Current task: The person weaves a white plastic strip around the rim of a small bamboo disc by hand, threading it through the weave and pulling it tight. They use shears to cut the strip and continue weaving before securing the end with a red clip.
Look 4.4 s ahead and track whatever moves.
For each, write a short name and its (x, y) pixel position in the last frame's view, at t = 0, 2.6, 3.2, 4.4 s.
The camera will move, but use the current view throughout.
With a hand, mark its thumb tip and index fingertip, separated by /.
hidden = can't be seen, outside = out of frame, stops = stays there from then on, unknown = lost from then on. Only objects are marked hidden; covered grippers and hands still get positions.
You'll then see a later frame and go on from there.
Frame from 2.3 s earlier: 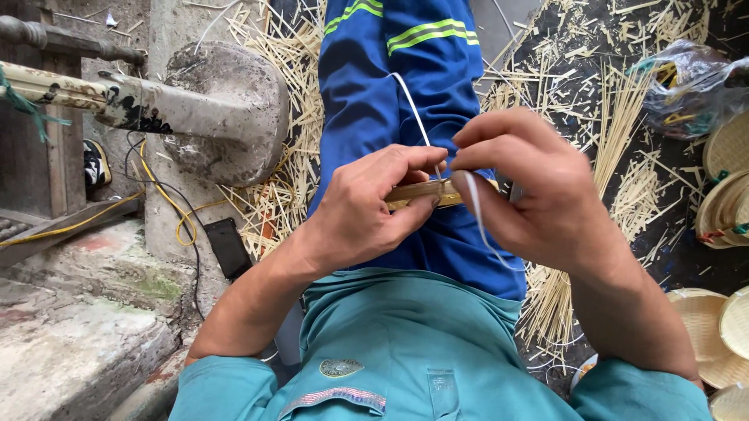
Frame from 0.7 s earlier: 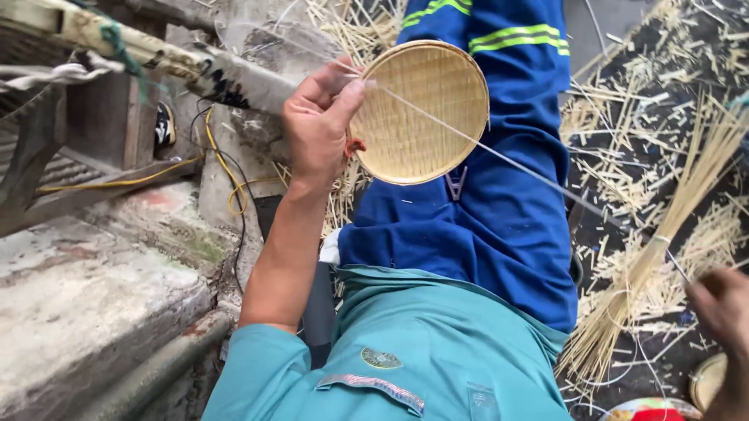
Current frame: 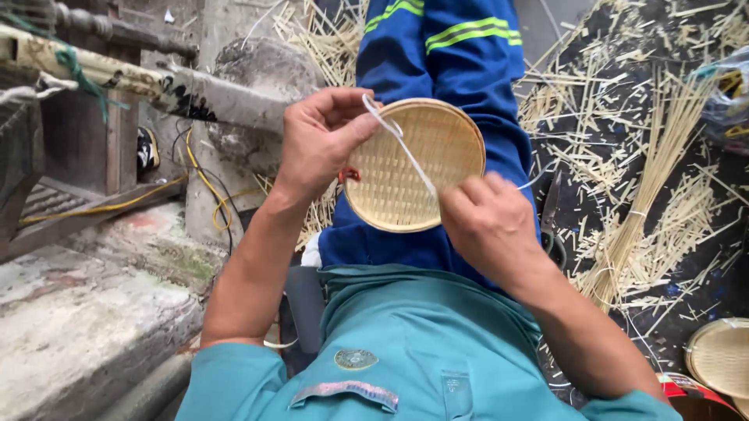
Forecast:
round woven bamboo disc: (412, 165) (438, 216) (434, 221) (439, 223)
white plastic strip: (415, 164) (427, 139) (433, 150) (455, 153)
thin bamboo strip: hidden (580, 145) (580, 148) (585, 117)
red plastic clip: (349, 174) (386, 196) (389, 201) (410, 191)
left hand: (375, 119)/(375, 99) (430, 159)/(432, 162) (434, 165)/(433, 169) (452, 171)/(455, 173)
right hand: (446, 218)/(444, 210) (648, 151)/(642, 142) (546, 148)/(554, 146) (488, 150)/(484, 148)

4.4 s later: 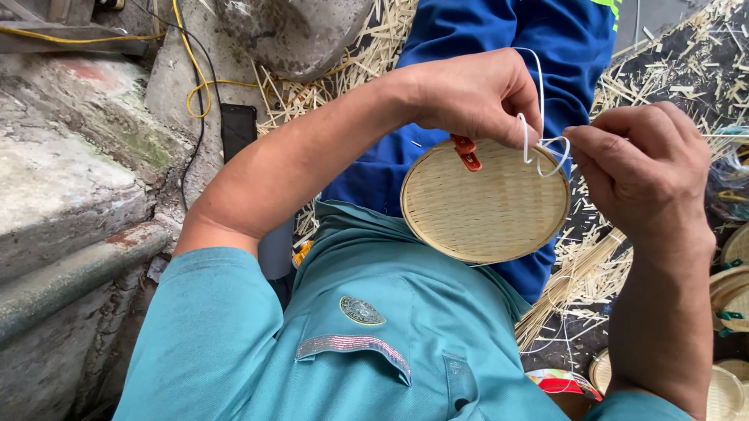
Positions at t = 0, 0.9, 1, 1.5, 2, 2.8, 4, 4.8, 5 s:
white plastic strip: (540, 126) (505, 136) (505, 137) (511, 134) (514, 174) (525, 200) (494, 187) (551, 113) (548, 106)
thin bamboo strip: (714, 136) (691, 245) (664, 237) (659, 232) (665, 243) (694, 246) (666, 252) (705, 284) (732, 313)
red plastic clip: (466, 152) (437, 162) (438, 163) (437, 164) (435, 163) (443, 172) (436, 164) (449, 173) (446, 173)
left hand: (528, 146)/(527, 149) (504, 149)/(495, 142) (508, 151)/(495, 142) (501, 147)/(488, 143) (496, 142)/(493, 141) (507, 152)/(506, 150) (504, 143)/(497, 141) (518, 154)/(509, 151) (516, 154)/(502, 149)
right hand: (569, 137)/(572, 132) (525, 154)/(531, 147) (521, 153)/(525, 146) (509, 178)/(517, 162) (504, 212)/(525, 215) (563, 194)/(565, 175) (516, 176)/(525, 150) (527, 130)/(531, 135) (520, 129)/(530, 133)

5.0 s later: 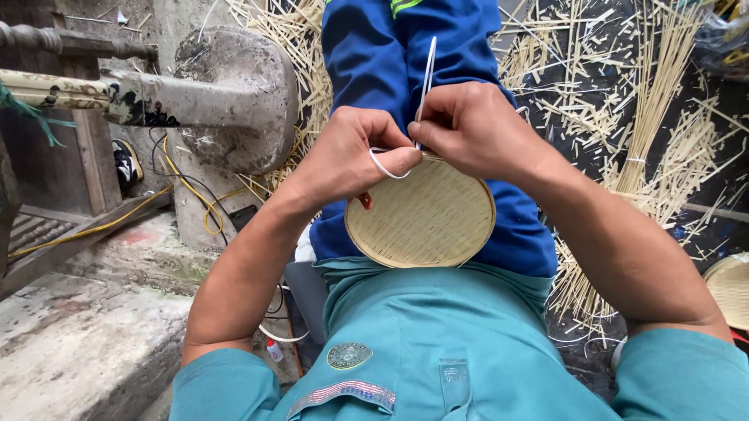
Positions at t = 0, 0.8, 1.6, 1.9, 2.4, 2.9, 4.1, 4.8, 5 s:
round woven bamboo disc: (420, 210) (412, 211) (416, 206) (408, 209) (408, 210) (445, 203) (427, 129) (411, 107) (395, 98)
white plastic strip: (423, 102) (413, 130) (389, 272) (375, 193) (326, 261) (493, 23) (373, 307) (575, 125) (455, 103)
thin bamboo strip: (691, 208) (583, 166) (584, 162) (577, 164) (579, 165) (738, 210) hidden (495, 239) (459, 205)
red plastic clip: (365, 200) (363, 198) (364, 192) (362, 195) (362, 195) (390, 201) (368, 135) (342, 111) (327, 105)
left hand: (413, 156)/(404, 156) (410, 150)/(402, 156) (412, 145)/(405, 150) (409, 148)/(400, 150) (404, 154)/(403, 152) (447, 165)/(453, 153) (424, 204)/(412, 186) (400, 179)/(387, 173) (389, 168)/(375, 164)
right hand: (415, 130)/(428, 128) (413, 205)/(419, 205) (421, 198)/(408, 183) (413, 203)/(409, 189) (419, 185)/(408, 171) (468, 141)/(466, 140) (438, 184)/(443, 180) (567, 147)/(522, 174) (456, 193)/(462, 174)

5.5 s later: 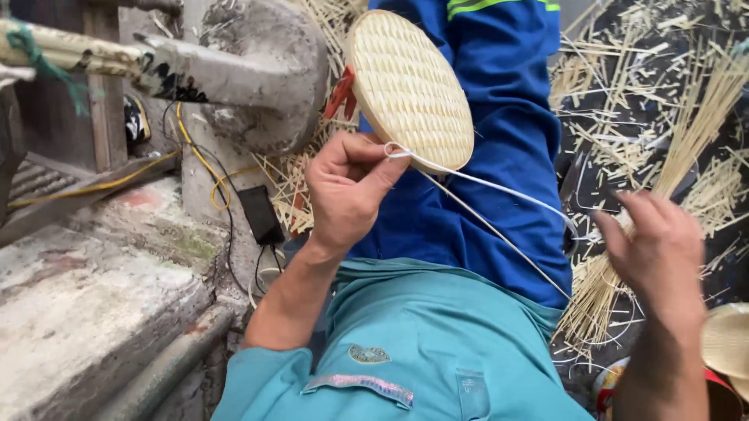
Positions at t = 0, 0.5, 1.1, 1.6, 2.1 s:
round woven bamboo disc: (411, 92) (439, 103) (437, 113) (449, 126) (467, 114)
white plastic strip: (497, 187) (608, 142) (582, 171) (480, 215) (462, 181)
thin bamboo strip: (497, 234) (480, 218) (460, 199) (507, 276) (544, 307)
red plastic clip: (342, 94) (391, 121) (374, 112) (380, 104) (402, 94)
left hand: (398, 158)/(384, 153) (451, 185)/(442, 182) (430, 180)/(419, 175) (416, 167)/(411, 159) (436, 167)/(429, 157)
right hand: (593, 216)/(612, 204) (462, 170)/(473, 166) (477, 200)/(486, 194) (509, 249)/(509, 242) (469, 195)/(480, 188)

